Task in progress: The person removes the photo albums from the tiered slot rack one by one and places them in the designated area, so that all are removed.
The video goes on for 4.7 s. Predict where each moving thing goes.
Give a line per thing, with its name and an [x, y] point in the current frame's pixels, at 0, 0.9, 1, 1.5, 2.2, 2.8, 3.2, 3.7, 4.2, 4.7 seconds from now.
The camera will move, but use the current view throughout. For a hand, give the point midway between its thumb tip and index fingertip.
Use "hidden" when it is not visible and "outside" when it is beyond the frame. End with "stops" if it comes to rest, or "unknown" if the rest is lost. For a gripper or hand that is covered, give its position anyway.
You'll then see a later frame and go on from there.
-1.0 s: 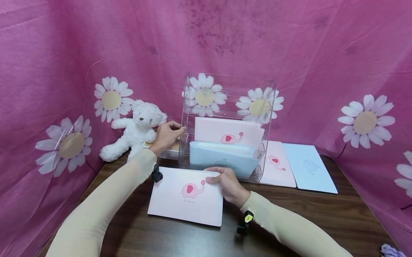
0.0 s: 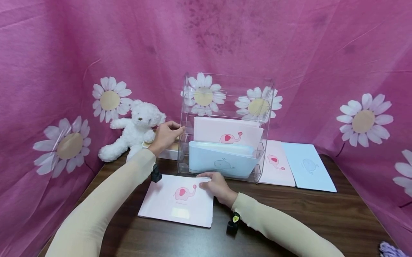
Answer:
right hand: [201, 184] [199, 183] [200, 184] [202, 181] [201, 163] [224, 127] [237, 115] [252, 105] [255, 113] [250, 117]

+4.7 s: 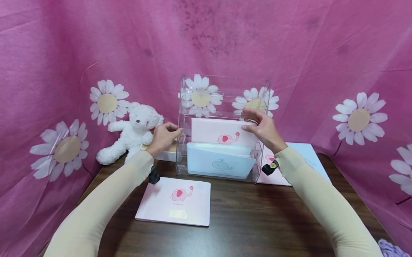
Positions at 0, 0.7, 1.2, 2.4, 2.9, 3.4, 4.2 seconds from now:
pink elephant photo album: [225, 135] [223, 135] [222, 134] [228, 121] [233, 113] [242, 112] [252, 139]
right hand: [247, 118] [241, 126] [242, 125] [252, 105] [262, 97] [274, 97] [288, 124]

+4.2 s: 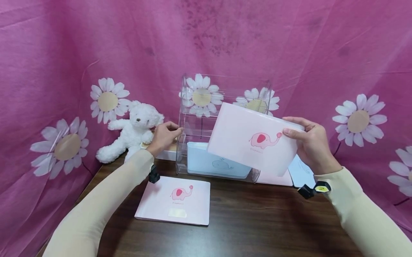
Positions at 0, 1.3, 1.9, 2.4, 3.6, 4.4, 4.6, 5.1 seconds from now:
pink elephant photo album: [254, 139] [250, 197] [247, 208] stops
right hand: [288, 124] [270, 176] [263, 188] [261, 189] [264, 190] [270, 181] [274, 173] [283, 151]

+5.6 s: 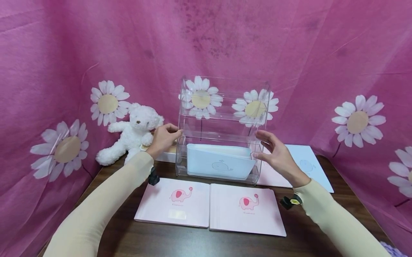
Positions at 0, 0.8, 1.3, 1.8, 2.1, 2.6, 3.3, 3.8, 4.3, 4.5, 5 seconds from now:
blue whale photo album: [220, 162] [219, 161] [212, 160] [210, 160] [210, 160] [210, 160] [211, 158] [213, 157] [219, 153] [225, 151] [262, 150]
right hand: [260, 143] [239, 148] [231, 150] [228, 150] [228, 149] [228, 148] [228, 145] [231, 142] [241, 137] [247, 135] [293, 131]

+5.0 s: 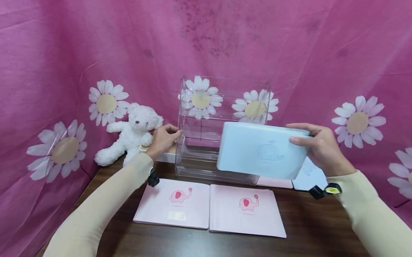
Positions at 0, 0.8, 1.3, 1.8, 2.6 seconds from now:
blue whale photo album: [262, 151] [322, 190] [330, 206] [326, 211] hidden
right hand: [294, 132] [352, 169] [353, 182] [338, 190] unknown

